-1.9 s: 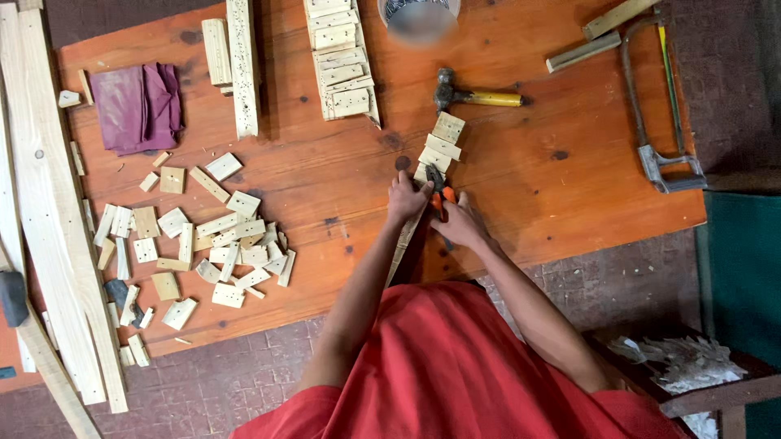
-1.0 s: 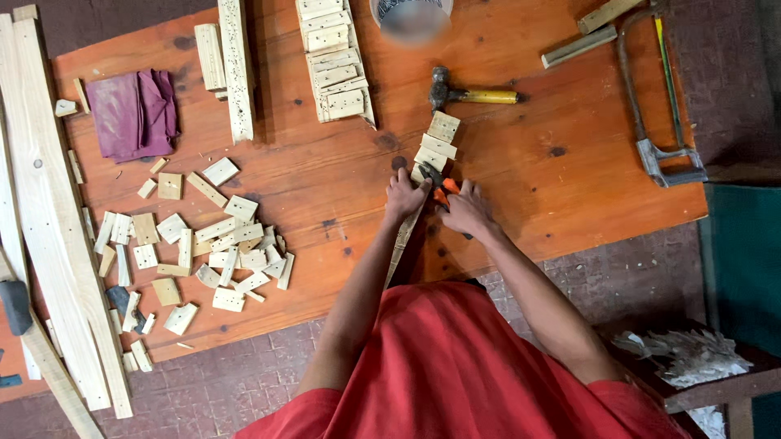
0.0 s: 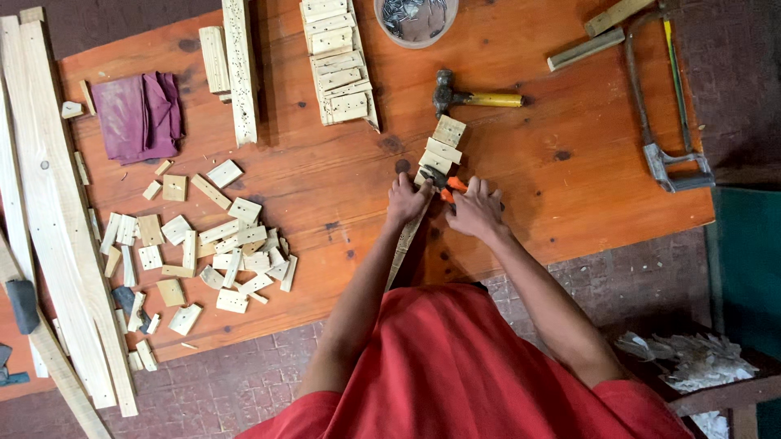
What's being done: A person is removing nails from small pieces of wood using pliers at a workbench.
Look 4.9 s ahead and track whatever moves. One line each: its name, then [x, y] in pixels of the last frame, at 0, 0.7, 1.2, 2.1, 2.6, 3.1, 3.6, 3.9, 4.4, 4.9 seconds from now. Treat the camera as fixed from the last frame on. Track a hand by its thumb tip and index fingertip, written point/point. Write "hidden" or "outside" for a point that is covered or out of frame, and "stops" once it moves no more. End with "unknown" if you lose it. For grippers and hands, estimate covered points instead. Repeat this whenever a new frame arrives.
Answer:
orange and black pliers: [445, 187] [451, 191] [450, 192] [455, 200] [461, 162] stops
left hand: [431, 180]/[412, 184] [427, 176]/[414, 182] [428, 176]/[416, 180] [431, 201]/[413, 173] [435, 198]/[419, 177] [438, 200]/[420, 178] [439, 199]/[419, 180] [437, 198]/[418, 178] [438, 196]/[420, 176] [429, 177]/[419, 181]
right hand: [447, 212]/[457, 200] [467, 223]/[465, 204] [461, 227]/[464, 207] [461, 235]/[464, 210] [440, 186]/[445, 186] stops

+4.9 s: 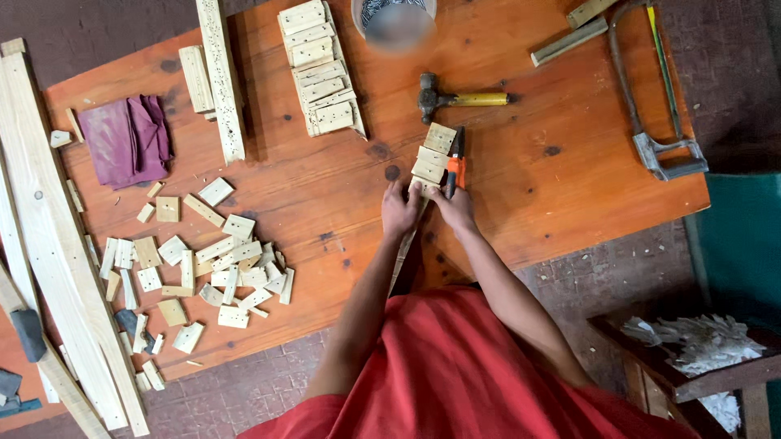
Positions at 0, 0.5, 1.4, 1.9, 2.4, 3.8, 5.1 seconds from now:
orange and black pliers: [455, 165] [461, 168] [474, 178] [479, 185] [471, 179] [455, 177] [378, 223]
long wooden strip: [415, 212] [418, 215] [413, 223] [415, 227] [422, 221] [422, 223] [410, 232]
small pale wooden block: [425, 187] [428, 189] [438, 195] [442, 202] [439, 195] [435, 202] [295, 245]
small pale wooden block with holes: [428, 172] [434, 176] [443, 180] [448, 187] [444, 183] [438, 181] [441, 193]
narrow pale wooden block: [433, 157] [438, 162] [452, 168] [458, 176] [452, 169] [444, 167] [450, 183]
left hand: [419, 184]/[410, 188] [421, 193]/[412, 192] [430, 197]/[423, 186] [436, 204]/[427, 194] [432, 188]/[425, 192] [422, 195]/[424, 197] [280, 248]/[286, 248]
right hand: [431, 187]/[438, 196] [439, 193]/[443, 199] [445, 195]/[449, 198] [450, 203]/[452, 207] [444, 198]/[448, 206] [438, 199]/[445, 199] [372, 250]/[374, 246]

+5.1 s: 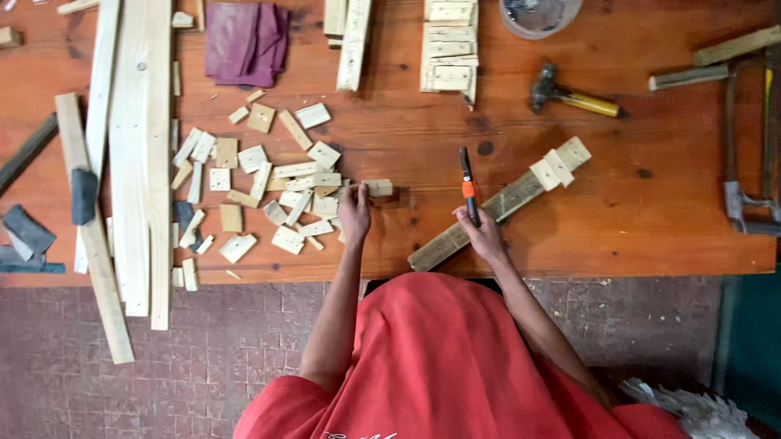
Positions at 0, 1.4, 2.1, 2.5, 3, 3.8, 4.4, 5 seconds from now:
orange and black pliers: [469, 188] [516, 204] [534, 194] [532, 190] [531, 191] [528, 188] [539, 169] [540, 178]
long wooden strip: [499, 205] [496, 208] [478, 192] stops
small pale wooden block: [377, 188] [310, 163] stops
small pale wooden block with holes: [545, 174] [546, 174] [527, 162] [524, 160] [527, 163] [524, 162] [522, 162] [528, 157]
narrow pale wooden block: [559, 167] [560, 167] [541, 156] [538, 154] [540, 159] [537, 157] [537, 155] [539, 150]
left hand: [363, 185]/[365, 189] [479, 228]/[464, 196] [468, 215]/[464, 189] [466, 215]/[462, 189] [481, 210]/[470, 183] [483, 207]/[472, 185] [479, 205]/[473, 186] [522, 162]/[520, 156]
right hand: [456, 211]/[455, 210] [502, 233]/[506, 227] [530, 225]/[539, 223] [530, 223]/[540, 218] [529, 223]/[537, 215] [530, 221]/[535, 203] [538, 202]/[545, 186] [539, 212]/[535, 198]

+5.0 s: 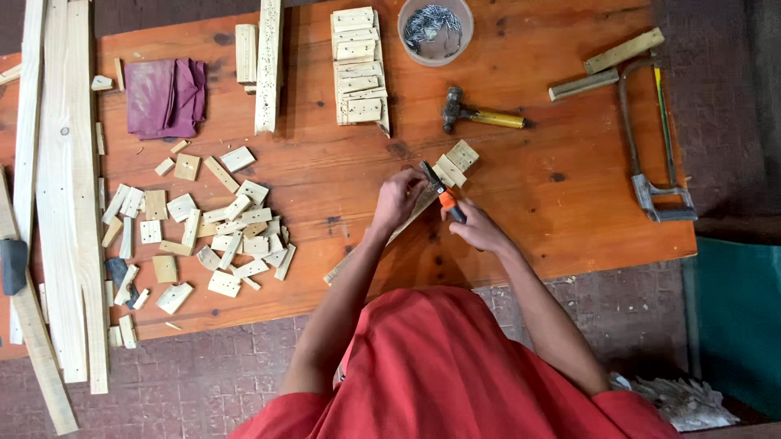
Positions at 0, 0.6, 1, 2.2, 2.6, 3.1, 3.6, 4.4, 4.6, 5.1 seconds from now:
orange and black pliers: [445, 198] [472, 171] [469, 159] [457, 190] [454, 190] [457, 193] [457, 192] [454, 197] [458, 196] [464, 163]
small pale wooden block with holes: [442, 178] [442, 178] [442, 178] [440, 176] [438, 178] [439, 176] [440, 175] [441, 177] [443, 179] [425, 133]
left hand: [428, 184]/[426, 179] [424, 141]/[428, 144] [425, 67]/[424, 70] [439, 207]/[415, 181] [428, 212]/[414, 189] [430, 211]/[412, 188] [430, 212]/[412, 188] [431, 212]/[412, 193] stops
right hand: [449, 230]/[445, 216] [462, 195]/[461, 183] [459, 180]/[460, 172] [463, 221]/[464, 201] [463, 216]/[465, 202] [462, 223]/[463, 206] [463, 223]/[462, 202] [453, 224]/[457, 209] [464, 224]/[466, 211] [465, 199]/[474, 184]

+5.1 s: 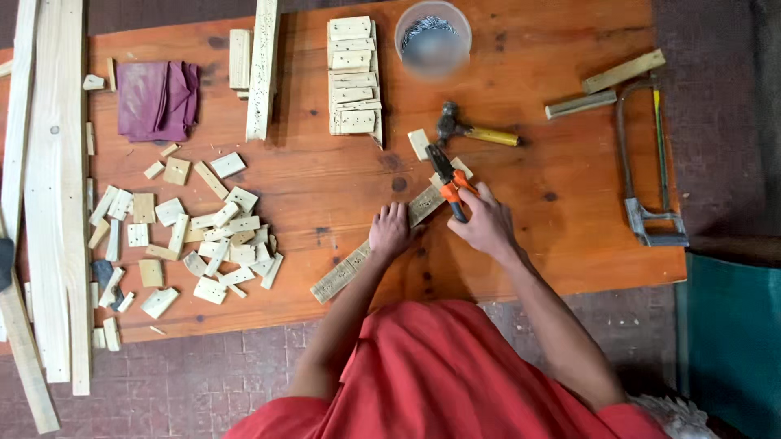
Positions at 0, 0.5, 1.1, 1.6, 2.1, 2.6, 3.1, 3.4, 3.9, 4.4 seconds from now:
orange and black pliers: [453, 184] [444, 208] [453, 201] [459, 173] [462, 178] [458, 187] [411, 209] [344, 229] [293, 241] [371, 236]
small pale wooden block with holes: [420, 144] [420, 144] [420, 144] [420, 144] [420, 144] [420, 158] [368, 201] [290, 226] [218, 218] [234, 225]
left hand: [423, 232]/[404, 209] [421, 193]/[423, 190] [421, 179]/[421, 178] [426, 98]/[423, 97] [423, 81]/[420, 70] [430, 167]/[417, 146] [377, 211]/[365, 189] [304, 235]/[284, 214] [248, 238]/[226, 223] [307, 234]/[301, 228]
right hand: [452, 221]/[461, 206] [446, 240]/[454, 227] [449, 228]/[446, 205] [454, 193]/[452, 185] [457, 201]/[457, 192] [452, 208]/[452, 201] [407, 232]/[407, 220] [341, 250]/[342, 238] [286, 262]/[292, 249] [360, 254]/[369, 244]

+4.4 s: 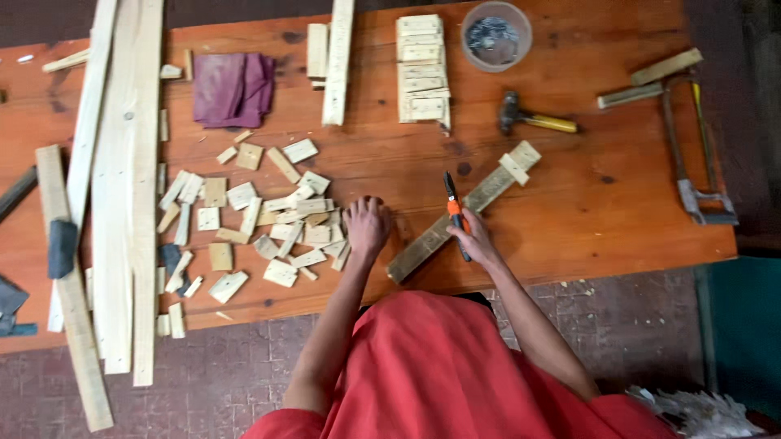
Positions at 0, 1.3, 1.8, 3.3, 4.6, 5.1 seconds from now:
orange and black pliers: [455, 210] [522, 189] [516, 189] [505, 192] [505, 197] [582, 147]
long wooden strip: [465, 212] [448, 212] [443, 212] [459, 209] stops
narrow pale wooden block: [514, 169] [504, 170] [499, 171] [493, 167] [478, 178] [489, 171]
left hand: [386, 210]/[380, 206] [479, 212]/[468, 192] [493, 199]/[473, 182] [481, 141]/[501, 165] [470, 156]/[484, 176] [487, 141]/[494, 173]
right hand: [446, 227]/[451, 218] [524, 220]/[525, 198] [522, 219]/[520, 197] [505, 221]/[508, 198] [505, 227]/[512, 219] [570, 188]/[575, 173]

